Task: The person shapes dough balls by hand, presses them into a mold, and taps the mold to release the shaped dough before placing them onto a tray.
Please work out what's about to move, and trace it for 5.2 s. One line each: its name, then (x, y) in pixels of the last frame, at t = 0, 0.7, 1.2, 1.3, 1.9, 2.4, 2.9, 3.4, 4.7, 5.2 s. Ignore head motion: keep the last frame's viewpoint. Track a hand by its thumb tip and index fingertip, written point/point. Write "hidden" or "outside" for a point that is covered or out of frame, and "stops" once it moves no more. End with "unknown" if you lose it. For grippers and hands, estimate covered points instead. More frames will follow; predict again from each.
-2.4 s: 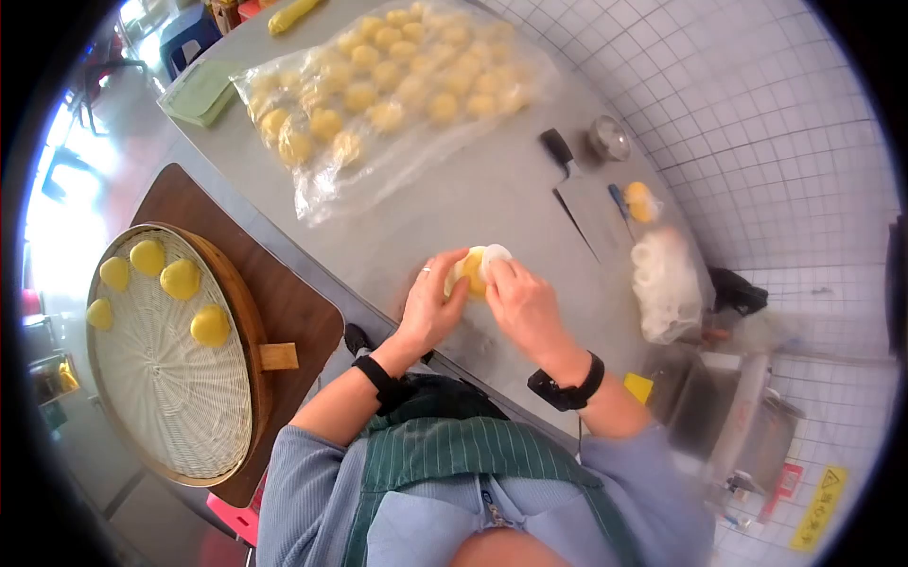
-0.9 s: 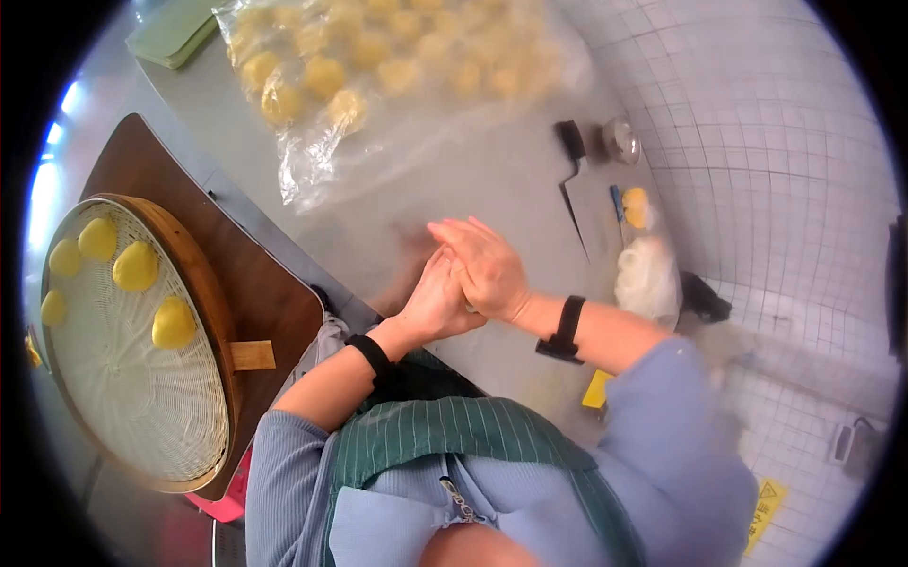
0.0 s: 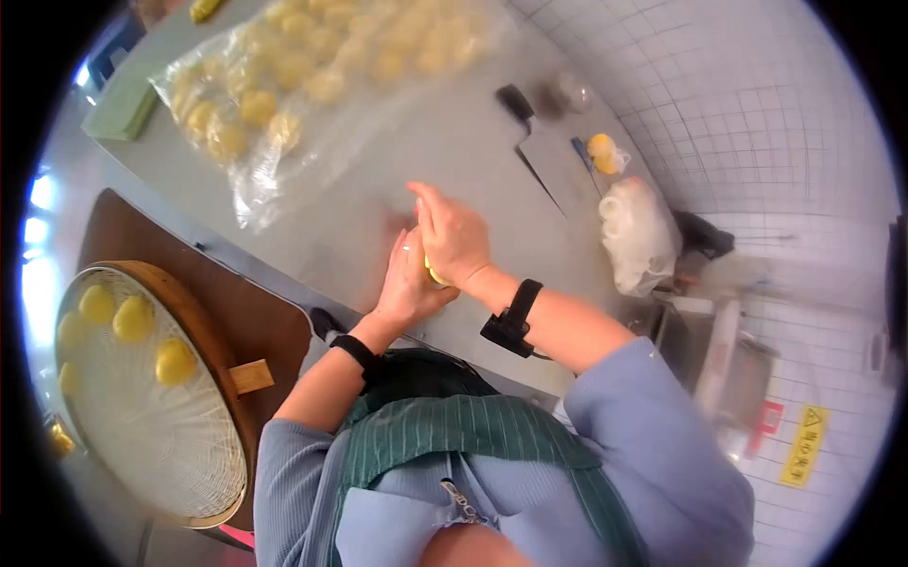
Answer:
pale yellow cup mold: (433, 272) (433, 297) (361, 238) (353, 214) (353, 201) stops
yellow dough ball: (431, 265) (435, 269) (440, 233) (447, 234) (447, 236) (451, 242) (440, 238) (441, 248) (437, 263) (420, 283)
left hand: (458, 276)/(436, 218) (448, 312)/(429, 269) (383, 258)/(343, 207) (380, 233)/(336, 186) (439, 222)/(421, 198) (426, 214)/(412, 188) (434, 223)/(419, 199) (411, 224)/(400, 197) (413, 236)/(402, 214) (358, 307)/(359, 289)
right hand: (422, 203)/(416, 188) (456, 302)/(446, 282) (469, 214)/(459, 210) (470, 223)/(471, 213) (465, 208)/(437, 193) (475, 200)/(448, 188) (452, 203)/(424, 192) (468, 209)/(440, 196) (450, 233)/(420, 222) (408, 309)/(412, 262)

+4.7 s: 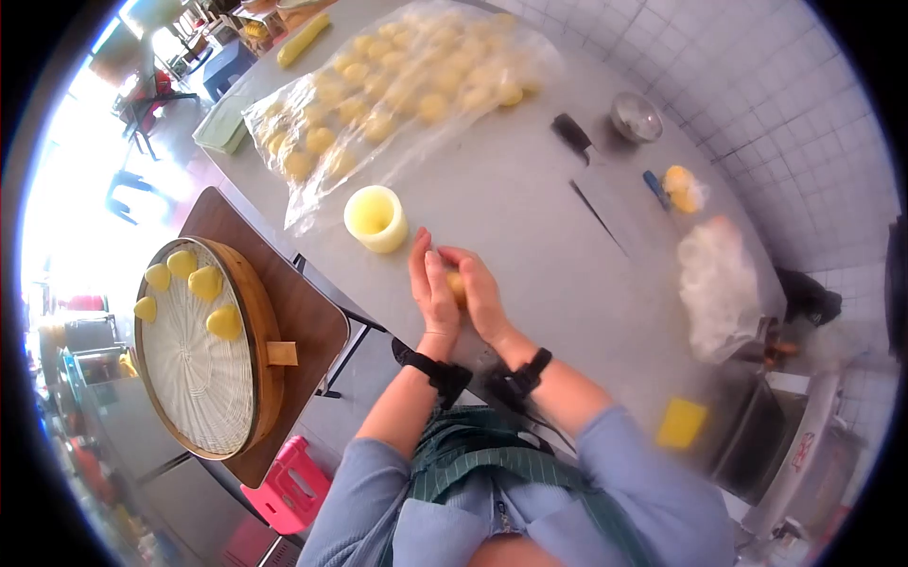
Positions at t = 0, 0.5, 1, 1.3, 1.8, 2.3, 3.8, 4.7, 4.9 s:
yellow dough ball: (455, 288) (433, 306) (223, 431) (174, 372) (171, 318) stops
left hand: (427, 257)/(426, 236) (369, 313)/(381, 301) (210, 403)/(216, 389) (181, 429)/(189, 405) (201, 479)/(203, 463) (218, 491)/(220, 478) (188, 446)/(194, 433) (334, 254)/(347, 253) (350, 221)/(356, 211)
right hand: (464, 258)/(444, 246) (416, 326)/(425, 282) (221, 447)/(189, 423) (177, 376)/(163, 355) (152, 306)/(144, 281) (156, 277)/(148, 269) (217, 341)/(208, 335) (454, 139)/(460, 126) (438, 111)/(444, 93)

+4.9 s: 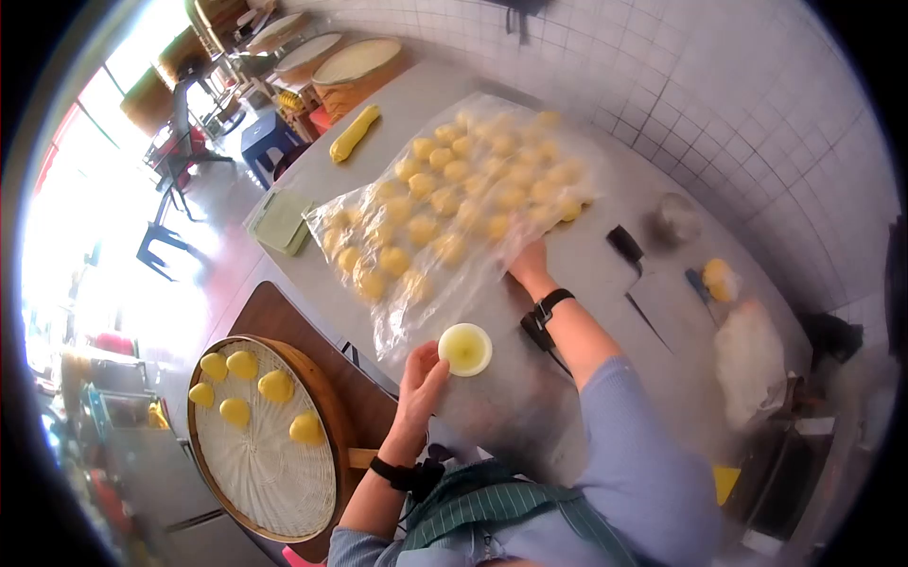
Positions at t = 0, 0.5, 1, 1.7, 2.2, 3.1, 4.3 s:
pale yellow cup mold: (464, 349) (486, 374) (487, 386) (498, 383) (493, 385) (493, 385) (511, 384)
yellow dough ball: hidden (541, 341) (501, 400) (500, 383) (501, 385) (501, 385) (508, 390)
left hand: (444, 356)/(444, 341) (472, 376)/(462, 357) (457, 399)/(464, 378) (482, 386)/(479, 367) (483, 375)/(484, 368) (501, 391)/(503, 367) (494, 378)/(499, 361)
right hand: (505, 231)/(509, 212) (548, 342)/(535, 325) (503, 419)/(496, 385) (502, 405)/(511, 378) (590, 401)/(596, 378) (766, 396)/(768, 395) (516, 410)/(513, 400)

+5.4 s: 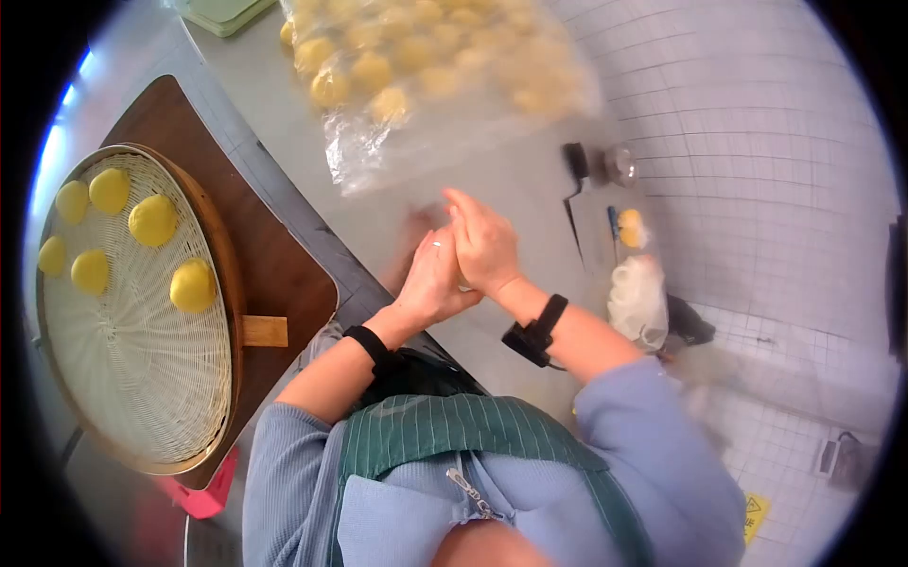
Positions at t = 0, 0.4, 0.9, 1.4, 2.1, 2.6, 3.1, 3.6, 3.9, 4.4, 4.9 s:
pale yellow cup mold: (462, 281) (463, 291) (464, 292) (460, 275) (464, 285) (402, 207) (505, 134) stops
yellow dough ball: hidden hidden (463, 287) (469, 276) (483, 272) (490, 248) (489, 252) (492, 259) (491, 265) (490, 275) (489, 279)
left hand: (478, 281)/(468, 224) (473, 300)/(473, 247) (473, 297)/(475, 245) (474, 301)/(473, 248) (470, 322)/(451, 273) (439, 238)/(406, 186) (487, 254)/(482, 231) (496, 231)/(489, 211) (481, 243)/(477, 220) (481, 237)/(476, 215) (493, 263)/(484, 239)
right hand: (457, 208)/(448, 190) (460, 218)/(456, 198) (459, 217)/(450, 200) (500, 218)/(496, 203) (506, 277)/(494, 269) (522, 246)/(515, 241) (519, 228)/(491, 212) (519, 234)/(496, 214) (513, 233)/(491, 213) (521, 252)/(498, 232) (512, 248)/(485, 230)

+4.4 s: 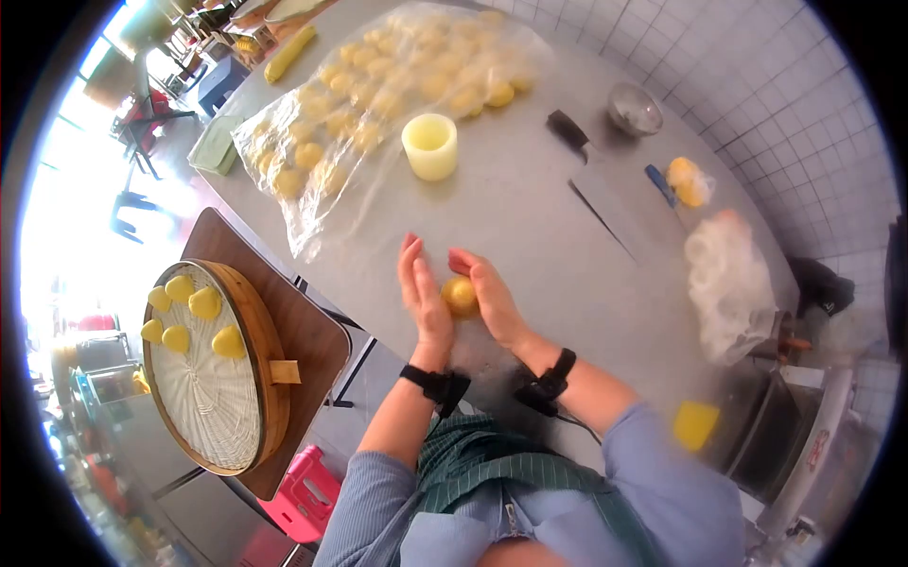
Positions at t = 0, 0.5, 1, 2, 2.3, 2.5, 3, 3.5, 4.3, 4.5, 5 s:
pale yellow cup mold: (430, 146) (430, 146) (430, 146) (430, 146) (430, 146) (430, 146) (430, 146) (430, 146) (430, 146) (437, 164) (412, 277)
yellow dough ball: (458, 296) (455, 300) (455, 306) (184, 417) (161, 410) stops
yellow dough ball: hidden hidden hidden hidden hidden hidden hidden hidden (504, 164) (479, 199) (407, 269)
left hand: (417, 259)/(419, 238) (438, 282)/(433, 260) (413, 274)/(414, 253) (224, 478)/(218, 469) (238, 511)/(234, 502) (243, 513)/(240, 505) (205, 430)/(201, 419) (350, 255)/(324, 222) (425, 149)/(409, 118) (423, 162)/(422, 138) (396, 290)/(393, 250)
right hand: (473, 261)/(452, 247) (454, 259)/(435, 250) (463, 269)/(442, 260) (186, 426)/(169, 406) (163, 415)/(150, 403) (167, 414)/(153, 401) (201, 183)/(204, 154) (501, 148)/(504, 136) (515, 163)/(500, 157) (490, 202)/(485, 173) (428, 282)/(410, 248)

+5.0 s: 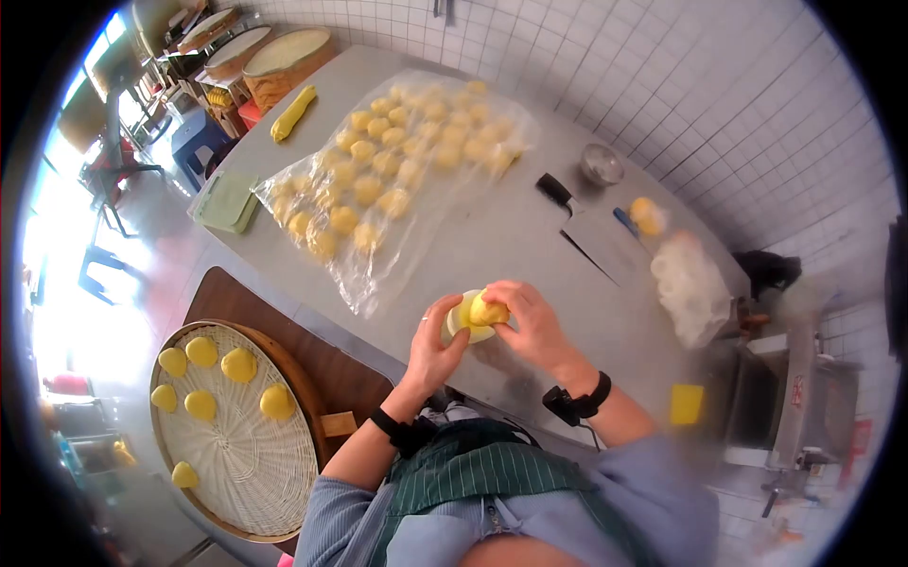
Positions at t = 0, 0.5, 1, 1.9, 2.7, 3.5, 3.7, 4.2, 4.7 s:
pale yellow cup mold: (467, 319) (474, 315) (467, 312) (482, 320) (474, 315) (472, 316) (476, 323) (478, 335) (485, 346)
yellow dough ball: (484, 309) (473, 317) (477, 309) hidden (474, 312) (471, 313) (470, 320) (471, 331) (471, 330)
small white cone insert: hidden hidden hidden (696, 313) (490, 300) hidden hidden hidden hidden
left hand: (464, 328)/(458, 297) (466, 324)/(462, 308) (467, 314)/(461, 311) (493, 271)/(489, 271) (462, 300)/(463, 283) (493, 330)/(458, 285) (492, 329)/(458, 285) (483, 339)/(455, 303) (482, 342)/(463, 297)
right hand: (497, 318)/(490, 292) (491, 318)/(483, 301) (486, 332)/(482, 318) (701, 316)/(702, 320) (497, 319)/(497, 316) (454, 256)/(450, 245) (444, 268)/(436, 256) (452, 281)/(448, 271) (435, 302)/(422, 287)

